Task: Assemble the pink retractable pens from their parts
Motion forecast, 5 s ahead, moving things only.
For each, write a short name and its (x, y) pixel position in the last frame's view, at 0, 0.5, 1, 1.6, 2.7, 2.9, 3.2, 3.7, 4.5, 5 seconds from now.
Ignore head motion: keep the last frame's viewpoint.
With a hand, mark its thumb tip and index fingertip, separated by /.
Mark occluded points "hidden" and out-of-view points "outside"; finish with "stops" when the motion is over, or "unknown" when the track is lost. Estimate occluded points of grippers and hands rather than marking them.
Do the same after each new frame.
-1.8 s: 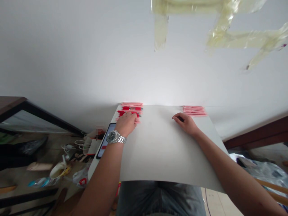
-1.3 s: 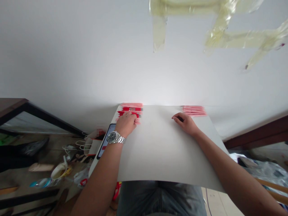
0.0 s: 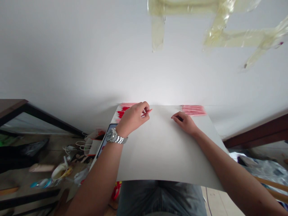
pink pen barrel: (148, 112) (159, 115) (162, 117) (163, 120) (165, 116) (166, 116) stops
left hand: (148, 113)/(148, 113) (162, 108)/(159, 107) (161, 109)/(158, 110) (159, 112)/(156, 111) (160, 112)/(164, 110) (161, 113)/(164, 111) stops
right hand: (173, 117)/(173, 119) (173, 117)/(173, 119) (173, 118)/(173, 119) (172, 119)/(171, 119) (171, 120)/(167, 119) (172, 121)/(167, 120) (172, 120)/(167, 120) (172, 119)/(170, 123) (173, 118)/(169, 120) (171, 120)/(170, 120)

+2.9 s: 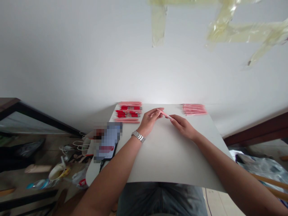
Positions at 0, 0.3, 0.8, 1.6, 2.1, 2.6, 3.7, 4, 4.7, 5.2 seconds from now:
right hand: (172, 120)/(167, 119) (172, 119)/(167, 119) (172, 118)/(170, 122) (173, 117)/(169, 119) (172, 119)/(170, 119) (171, 119)/(171, 119) (171, 121)/(173, 118) (173, 118)/(169, 117) (171, 121)/(172, 118) (172, 118)/(169, 118)

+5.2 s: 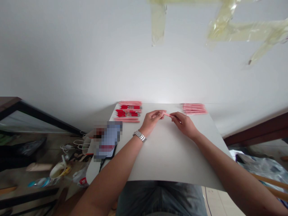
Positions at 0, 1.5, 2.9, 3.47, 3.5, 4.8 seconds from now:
pink pen barrel: (168, 115) (168, 115) (174, 116) stops
pink pen tip section: hidden hidden (166, 113) (161, 111) (161, 110) (156, 113)
left hand: (163, 113)/(166, 111) (164, 114)/(166, 113) (162, 111)/(164, 110) (158, 108)/(160, 109) (158, 108)/(159, 108) (158, 116)/(160, 106)

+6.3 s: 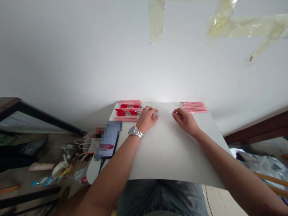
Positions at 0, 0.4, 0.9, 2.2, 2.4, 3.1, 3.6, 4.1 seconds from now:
left hand: (157, 116)/(158, 112) (155, 115)/(157, 113) (156, 115)/(157, 113) (164, 114)/(164, 114) (164, 114)/(164, 115) (161, 112)/(161, 113) (159, 112)/(156, 113) (159, 112)/(158, 111)

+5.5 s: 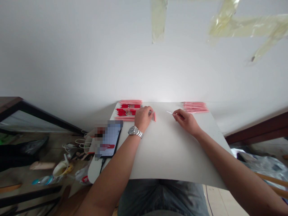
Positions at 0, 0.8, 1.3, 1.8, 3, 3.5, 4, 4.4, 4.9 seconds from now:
white ink refill: (170, 112) (169, 112) (169, 112) (169, 112) (167, 112) (166, 114) (165, 112) (164, 110) (157, 111)
left hand: (152, 113)/(153, 112) (152, 113)/(154, 112) (152, 111)/(153, 110) (153, 109)/(155, 109) (163, 113)/(164, 111) (165, 114)/(165, 114) (162, 111)/(161, 111) (157, 107)/(155, 109) (152, 105)/(151, 107)

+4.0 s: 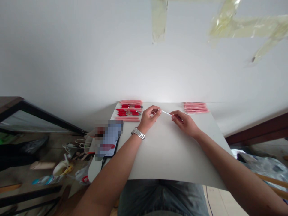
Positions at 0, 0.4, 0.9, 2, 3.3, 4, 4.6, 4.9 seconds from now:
white ink refill: (166, 112) (164, 111) (157, 112) (151, 115) (153, 118) hidden hidden hidden
left hand: (162, 111)/(161, 112) (157, 107)/(156, 109) (152, 105)/(151, 107) (152, 110)/(152, 109) (152, 109)/(153, 110) (164, 116)/(165, 113) (167, 118)/(167, 117) (165, 116)/(165, 115)

